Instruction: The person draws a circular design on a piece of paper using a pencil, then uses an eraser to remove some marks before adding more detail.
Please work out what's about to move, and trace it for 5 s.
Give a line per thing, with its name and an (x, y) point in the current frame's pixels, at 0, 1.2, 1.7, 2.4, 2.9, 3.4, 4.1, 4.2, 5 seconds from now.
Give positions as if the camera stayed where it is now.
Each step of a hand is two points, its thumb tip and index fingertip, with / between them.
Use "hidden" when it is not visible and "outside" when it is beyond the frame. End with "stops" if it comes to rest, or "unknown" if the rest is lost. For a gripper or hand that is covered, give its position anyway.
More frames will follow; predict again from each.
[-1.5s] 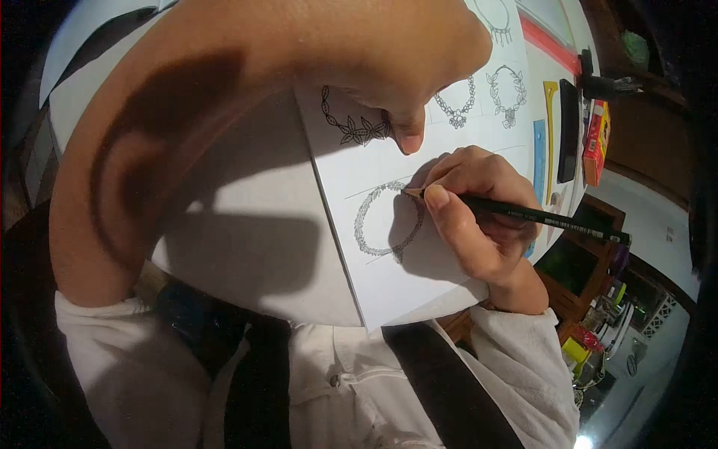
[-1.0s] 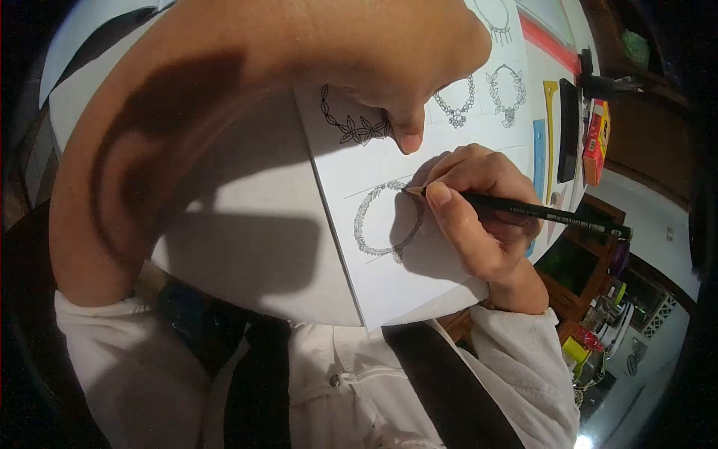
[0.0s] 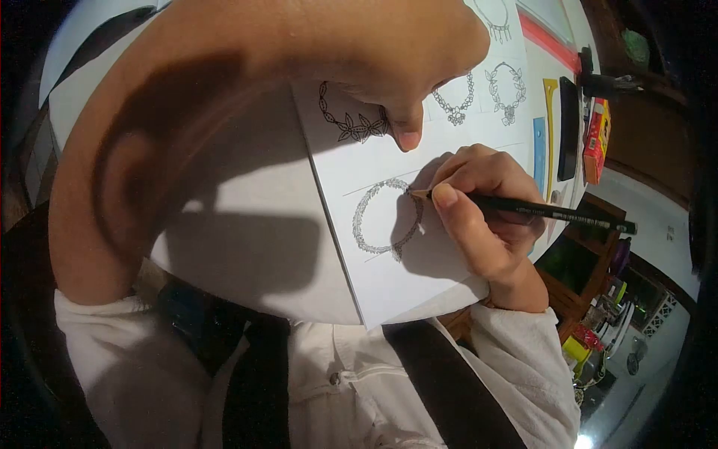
dark green pencil: (517, 207) (516, 206) (600, 190) (524, 213) (515, 218) (513, 217) (514, 216) (516, 216) (509, 217)
left hand: (411, 140)/(408, 76) (409, 144)/(400, 82) (442, 136)/(423, 78) (454, 146)/(422, 90) (442, 159)/(405, 99) (433, 155)/(399, 98) (438, 161)/(408, 103) (435, 144)/(400, 93) (425, 156)/(407, 93)
right hand: (436, 199)/(445, 197) (433, 197)/(441, 198) (582, 171)/(576, 158) (448, 201)/(458, 203) (439, 202)/(452, 203) (434, 202)/(445, 199) (436, 201)/(446, 200) (440, 199)/(448, 198) (431, 202)/(438, 197)

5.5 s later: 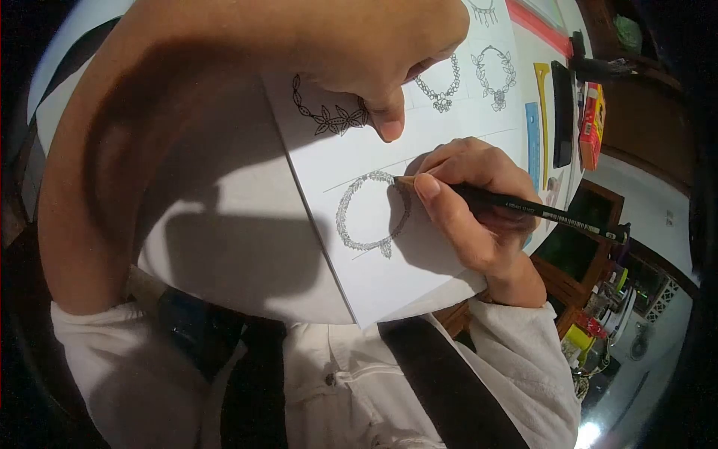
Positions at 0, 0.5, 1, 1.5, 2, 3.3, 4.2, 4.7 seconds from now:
dark green pencil: (506, 201) (504, 198) (502, 200) (503, 197) (499, 197) (511, 195) (512, 195) (546, 157)
left hand: (397, 140)/(377, 76) (394, 134)/(374, 72) (397, 125)/(380, 69) (392, 137)/(376, 82) (420, 125)/(384, 73) (408, 130)/(385, 75) (410, 132)/(382, 77) (401, 136)/(379, 82)
right hand: (420, 187)/(426, 184) (413, 185)/(423, 180) (414, 187)/(425, 179) (413, 184)/(423, 178) (410, 184)/(418, 178) (431, 186)/(439, 184) (428, 189)/(435, 186) (496, 152)/(492, 153)

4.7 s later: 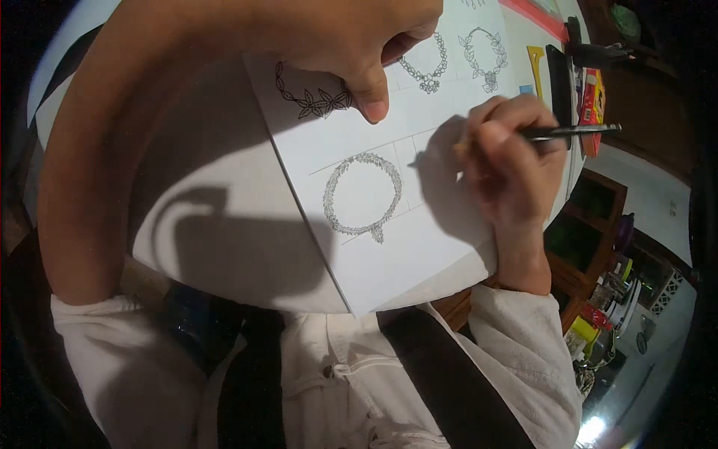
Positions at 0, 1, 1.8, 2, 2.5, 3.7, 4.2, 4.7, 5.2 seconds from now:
dark green pencil: (541, 134) (567, 63) (518, 164) (521, 166) (504, 222) (538, 212) (552, 209) (536, 220) (495, 244)
left hand: (385, 114)/(362, 63) (387, 86)/(359, 39) (370, 87)/(342, 31) (381, 85)/(352, 30) (382, 96)/(346, 39) (395, 74)/(370, 23) (397, 73)/(373, 24) (393, 83)/(362, 28) (406, 75)/(369, 26)
right hand: (488, 130)/(484, 132) (583, 90)/(567, 85) (433, 165)/(446, 161) (436, 165)/(450, 166) (414, 204)/(437, 208) (521, 197)/(507, 138) (534, 186)/(520, 138) (495, 185)/(508, 170) (437, 220)/(449, 204)

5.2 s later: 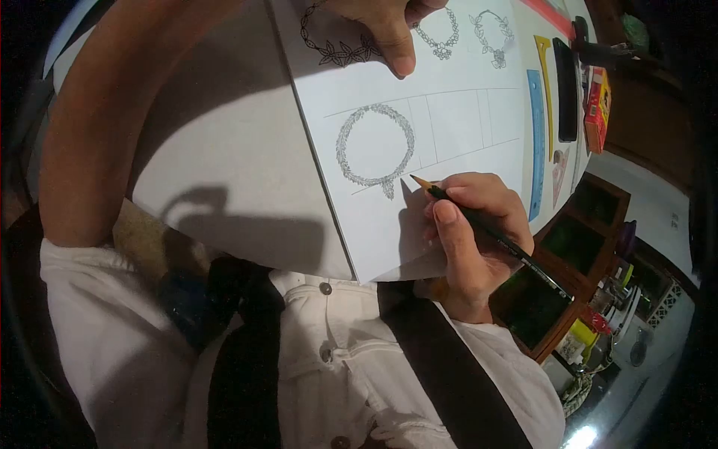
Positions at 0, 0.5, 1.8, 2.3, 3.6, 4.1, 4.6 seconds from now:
dark green pencil: (494, 232) (481, 246) (491, 254) (479, 253) (491, 247) (482, 245) (492, 254)
right hand: (438, 207)/(450, 192) (433, 210)/(444, 197) (428, 215)/(439, 207) (423, 214)/(437, 205) (434, 208)/(446, 198) (431, 208)/(444, 199) (436, 216)/(454, 208)

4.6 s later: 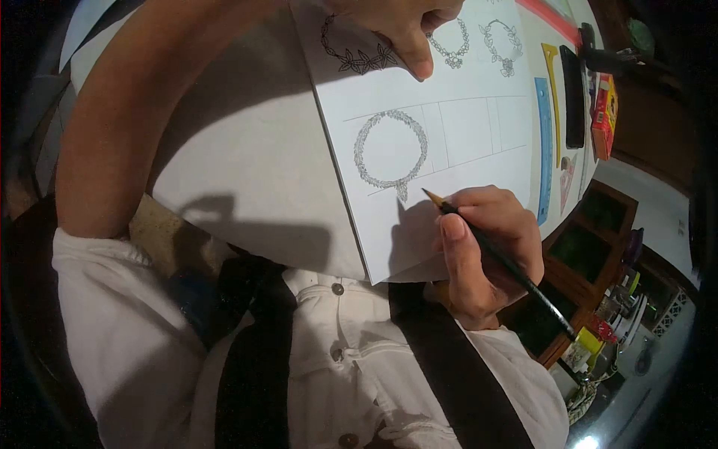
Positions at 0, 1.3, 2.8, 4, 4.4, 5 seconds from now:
dark green pencil: (498, 257) (478, 242) stops
right hand: (446, 220)/(463, 213) (418, 208)/(428, 203) (413, 207)/(421, 204) (415, 206)/(423, 202) unknown

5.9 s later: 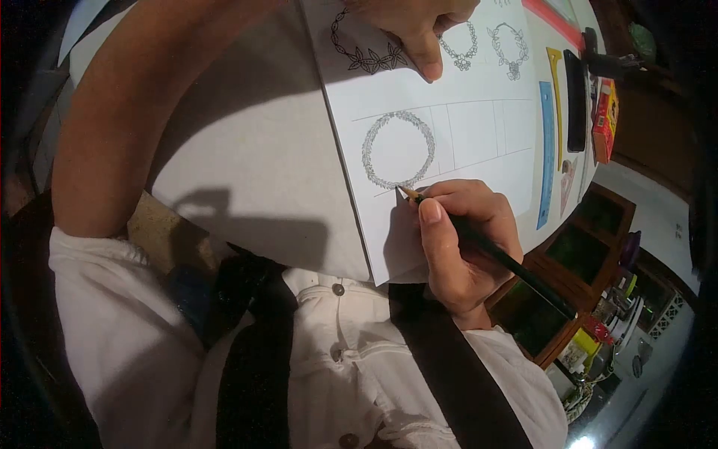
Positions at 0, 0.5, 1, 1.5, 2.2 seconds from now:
dark green pencil: (485, 245) (453, 290) (459, 425) (598, 284) (543, 118)
left hand: (438, 74)/(399, 36) (440, 78)/(401, 37) (446, 76)/(409, 36) (412, 63)/(400, 21) (403, 56)/(394, 19)
right hand: (427, 209)/(432, 208) (397, 303)/(402, 287) (433, 439)/(422, 443) (589, 259)/(593, 210) (542, 148)/(551, 144)

